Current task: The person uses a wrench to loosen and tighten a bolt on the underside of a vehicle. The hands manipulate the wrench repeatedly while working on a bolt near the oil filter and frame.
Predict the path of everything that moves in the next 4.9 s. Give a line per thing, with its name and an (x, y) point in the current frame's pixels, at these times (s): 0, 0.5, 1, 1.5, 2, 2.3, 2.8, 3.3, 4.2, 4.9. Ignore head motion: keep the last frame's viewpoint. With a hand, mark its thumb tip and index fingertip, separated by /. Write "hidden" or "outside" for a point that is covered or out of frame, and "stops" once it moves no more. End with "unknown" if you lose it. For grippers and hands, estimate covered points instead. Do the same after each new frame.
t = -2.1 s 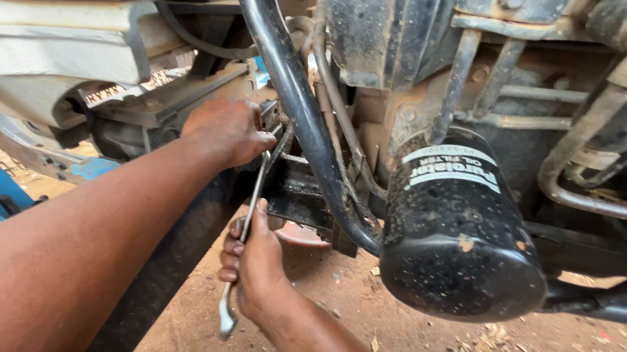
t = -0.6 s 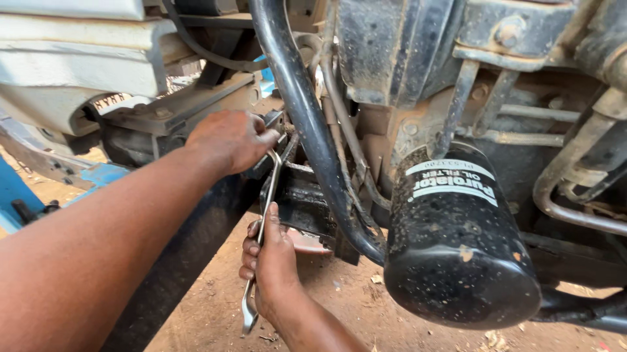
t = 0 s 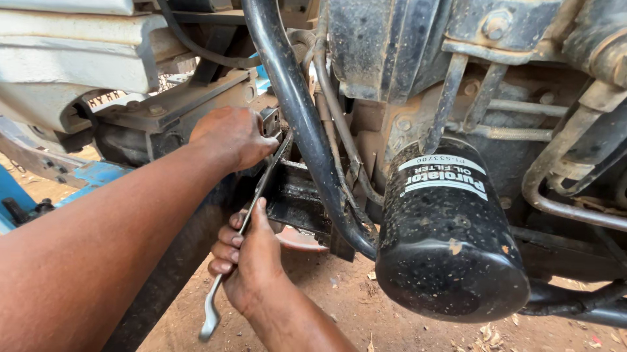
silver offset ring wrench: (243, 227) (236, 233) (221, 223) (245, 232) (233, 229) (264, 206) (263, 208) (271, 218) (289, 211) (280, 209)
left hand: (274, 145)/(256, 139) (271, 142)/(258, 138) (268, 150)/(254, 143) (268, 152)/(251, 146) (271, 155)/(251, 146) (271, 153)/(254, 145) (272, 148)/(252, 141) (273, 152)/(256, 138) (281, 150)/(271, 138) (277, 153)/(257, 139)
right hand: (262, 201)/(237, 226) (257, 208)/(229, 234) (250, 188)/(222, 208) (263, 211)/(238, 236) (253, 216)/(226, 246) (273, 212)/(255, 245) (266, 217)/(255, 242) (269, 221)/(261, 247) (290, 232)/(279, 239) (284, 208)/(276, 240)

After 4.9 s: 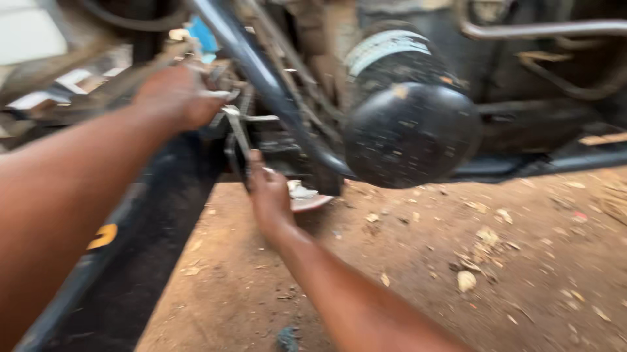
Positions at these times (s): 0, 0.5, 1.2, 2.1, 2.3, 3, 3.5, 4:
silver offset ring wrench: (248, 158) (226, 189) (218, 191) (218, 190) (236, 182) (239, 181) (236, 185) (236, 177)
left hand: (228, 100)/(206, 94) (232, 102)/(208, 86) (215, 106)/(194, 93) (214, 105)/(202, 99) (216, 104)/(199, 80) (228, 106)/(201, 98) (220, 104)/(197, 94) (221, 100)/(202, 95)
right hand: (249, 152)/(251, 187) (232, 157)/(212, 186) (222, 164)/(204, 197) (225, 163)/(208, 199) (238, 167)/(228, 204) (243, 172)/(232, 207) (228, 200)/(235, 195) (283, 210)/(293, 188)

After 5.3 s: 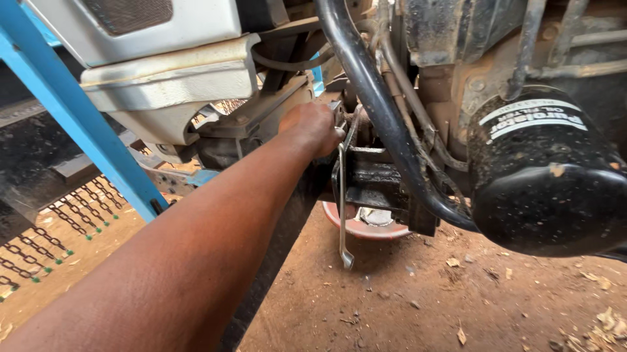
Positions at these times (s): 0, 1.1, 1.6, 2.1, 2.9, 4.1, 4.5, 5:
silver offset ring wrench: (343, 201) (343, 201) (343, 201) (357, 200) (327, 210) (318, 216) (338, 212) (320, 212)
right hand: (393, 235)/(398, 221) (384, 225)/(390, 218) (384, 225)/(389, 219) (368, 204)/(353, 228) (337, 203)/(320, 222) (333, 189)/(311, 209) (345, 196)/(329, 226) (331, 200)/(303, 220)

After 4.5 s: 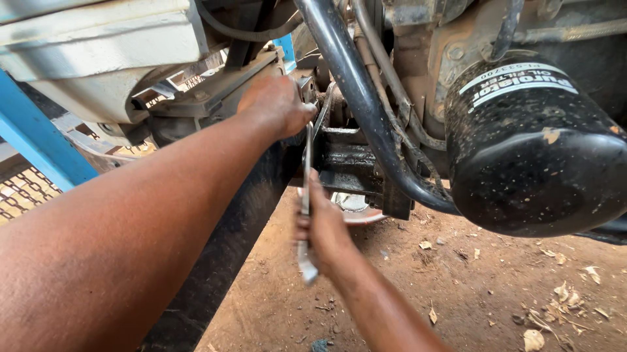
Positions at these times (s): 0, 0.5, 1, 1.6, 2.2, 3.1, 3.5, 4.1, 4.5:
silver offset ring wrench: (306, 194) (284, 194) (308, 195) (307, 206) (284, 192) (299, 199) (296, 197) (307, 197) (308, 195)
right hand: (314, 177)/(297, 209) (297, 181)/(266, 204) (315, 182)/(301, 216) (316, 186)/(301, 217) (304, 174)/(278, 201) (311, 182)/(289, 213) (308, 180)/(287, 210) (318, 188)/(297, 215) (319, 191)/(299, 224)

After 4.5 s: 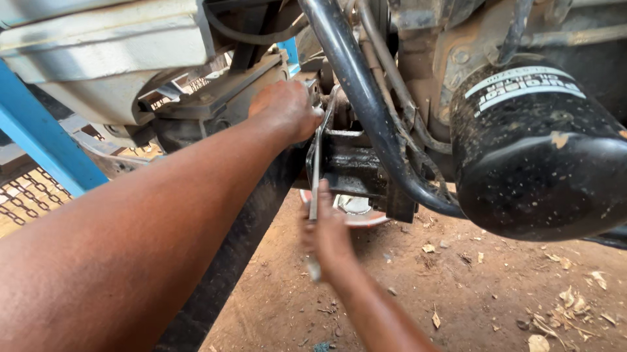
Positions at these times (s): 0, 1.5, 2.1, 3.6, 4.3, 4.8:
silver offset ring wrench: (315, 196) (311, 208) (312, 201) (280, 190) (329, 184) (299, 195)
left hand: (322, 122)/(297, 111) (324, 108)/(295, 115) (330, 117)/(294, 114) (326, 115)/(299, 108) stops
right hand: (325, 191)/(305, 224) (320, 201)/(300, 223) (322, 178)/(302, 204) (304, 162)/(272, 182) (336, 188)/(322, 221) (311, 188)/(285, 219)

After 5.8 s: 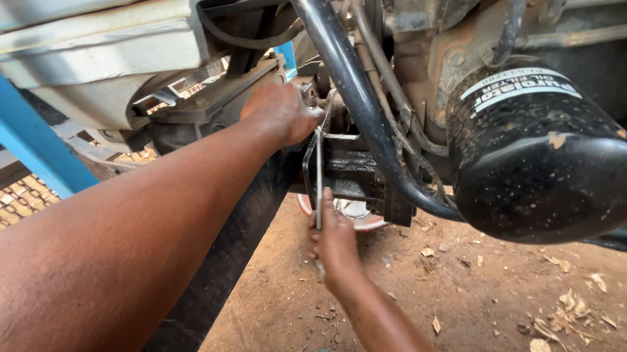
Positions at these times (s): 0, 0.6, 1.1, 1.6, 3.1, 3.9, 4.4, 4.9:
silver offset ring wrench: (319, 198) (290, 194) (288, 194) (308, 199) (294, 194) (332, 173) (294, 199) (326, 192)
right hand: (329, 196)/(312, 228) (308, 176)/(281, 194) (309, 178)/(282, 196) (319, 189)/(298, 217) (311, 178)/(288, 200) (338, 171)/(333, 203) (310, 179)/(288, 202) (334, 190)/(319, 219)

